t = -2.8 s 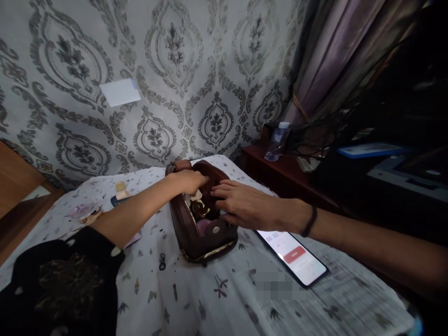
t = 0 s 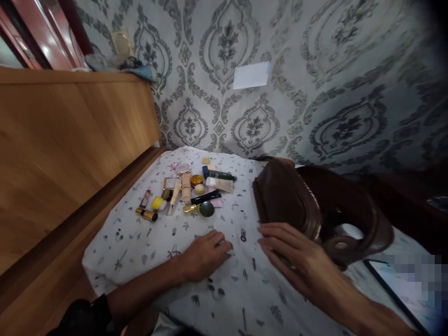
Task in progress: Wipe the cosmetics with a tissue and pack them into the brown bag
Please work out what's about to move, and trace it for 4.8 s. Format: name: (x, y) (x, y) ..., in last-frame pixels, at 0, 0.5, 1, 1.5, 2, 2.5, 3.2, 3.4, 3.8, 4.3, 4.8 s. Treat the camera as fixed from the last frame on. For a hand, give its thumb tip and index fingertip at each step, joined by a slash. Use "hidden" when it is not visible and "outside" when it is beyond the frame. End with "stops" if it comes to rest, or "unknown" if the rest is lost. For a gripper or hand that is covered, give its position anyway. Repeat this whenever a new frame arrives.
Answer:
left hand: (227, 253)/(227, 250) (168, 204)/(171, 202) (151, 195)/(146, 192) (151, 189)/(147, 191) (186, 192)/(188, 189) (196, 201)/(198, 197) (170, 194)/(173, 192) (188, 201)/(190, 198) (201, 201)/(197, 199) (179, 181)/(177, 182) (178, 192)/(181, 186)
right hand: (267, 246)/(257, 246) (210, 220)/(206, 207) (206, 225)/(203, 202) (208, 224)/(205, 207) (208, 224)/(205, 207) (209, 223)/(206, 207) stops

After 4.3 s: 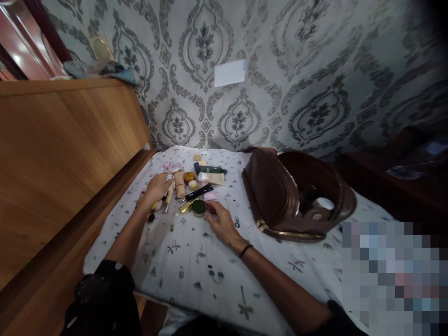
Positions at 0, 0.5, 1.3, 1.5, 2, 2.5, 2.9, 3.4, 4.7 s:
slim beige tube with silver cap: (169, 194) (171, 201) (175, 211) (175, 207) (174, 214) (174, 213) (174, 213) (172, 205) (214, 199)
left hand: (173, 180)/(171, 181) (173, 190)/(175, 184) (176, 194)/(175, 189) (173, 193)/(174, 193) (178, 190)/(178, 189) (185, 198)/(179, 200) (177, 206)/(173, 201) (174, 205)/(173, 196) (213, 203)/(207, 188)
right hand: (206, 214)/(202, 204) (206, 213)/(202, 203) (206, 214)/(203, 203) (206, 213)/(203, 203) (206, 214)/(202, 203) (206, 215)/(202, 204) (208, 211)/(204, 203) (200, 231)/(192, 225) (206, 224)/(204, 220)

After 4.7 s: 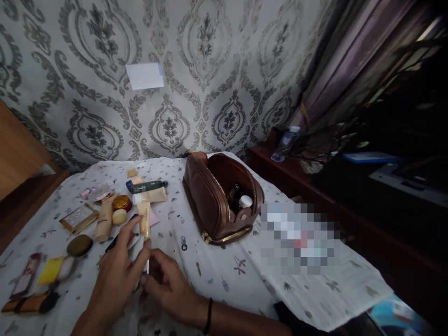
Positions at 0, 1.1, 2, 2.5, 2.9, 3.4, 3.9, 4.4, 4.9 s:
slim beige tube with silver cap: (146, 233) (126, 253) (142, 233) (151, 254) (130, 264) (121, 284) (143, 263) (138, 258) (137, 264)
white tissue: (133, 248) (80, 250) (106, 239) (151, 270) (129, 264) (117, 256) (140, 262) (118, 273) (111, 259)
left hand: (145, 240)/(137, 218) (97, 231)/(90, 247) (109, 234)/(113, 225) (152, 252)/(153, 246) (125, 237)/(129, 240) (107, 239)/(118, 235) (154, 270)/(146, 260) (138, 279)/(126, 275) (108, 236)/(127, 227)
right hand: (136, 279)/(136, 269) (147, 259)/(151, 253) (158, 234)/(165, 227) (141, 263)/(153, 253) (137, 270)/(146, 258) (130, 286)/(141, 275) (136, 271)/(148, 258) (152, 244)/(157, 233) (150, 247)/(160, 243)

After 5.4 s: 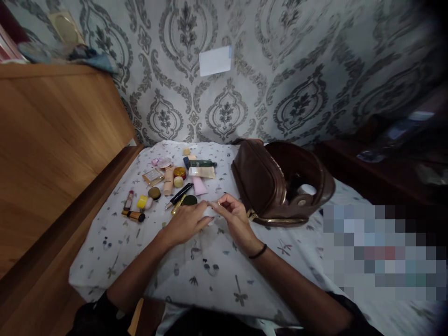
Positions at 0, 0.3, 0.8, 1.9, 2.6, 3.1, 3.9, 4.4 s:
slim beige tube with silver cap: (214, 205) (208, 206) (218, 199) (279, 240) (315, 169) (302, 176) (299, 179) (293, 181)
white tissue: (208, 216) (200, 215) (202, 225) (222, 235) hidden hidden hidden hidden
left hand: (209, 216)/(207, 212) (202, 213)/(200, 215) (212, 214)/(210, 220) (248, 206)/(241, 219) (297, 238)/(297, 202) (292, 248)/(303, 209) (291, 250)/(304, 209) (289, 250)/(302, 214)
right hand: (211, 203)/(218, 207) (220, 196)/(224, 201) (211, 206)/(210, 205) (277, 241)/(266, 230) (310, 165)/(318, 168) (305, 173)/(302, 170) (310, 178)/(301, 168) (299, 182)/(290, 178)

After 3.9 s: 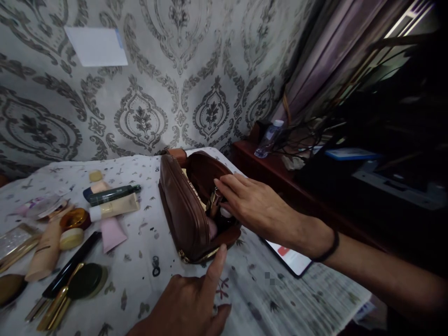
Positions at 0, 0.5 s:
right hand: (224, 198)/(214, 186) (214, 207)/(206, 201)

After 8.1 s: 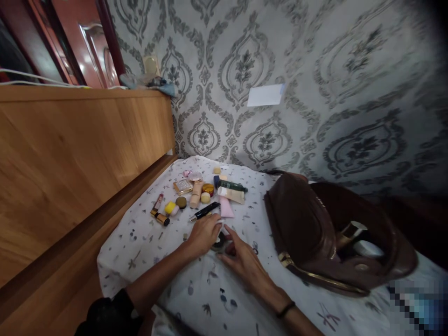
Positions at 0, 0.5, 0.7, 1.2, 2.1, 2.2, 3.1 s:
round jar with dark green lid: (220, 241) (221, 238) (231, 245) (227, 241) (226, 245) (225, 246) (226, 241)
white tissue: (221, 227) (208, 223) (225, 233) (214, 233) (211, 243) (209, 243) (221, 232)
left hand: (219, 223)/(222, 225) (211, 216)/(214, 216) (225, 229)/(229, 226) (220, 218)/(224, 225) (222, 222)/(213, 238) (221, 220)/(211, 240) (225, 224)/(220, 227)
right hand: (221, 253)/(222, 224) (217, 248)/(220, 233) (222, 248)/(223, 238) (216, 250)/(223, 235) (223, 253)/(223, 229) (223, 254)/(223, 224) (221, 249)/(225, 234)

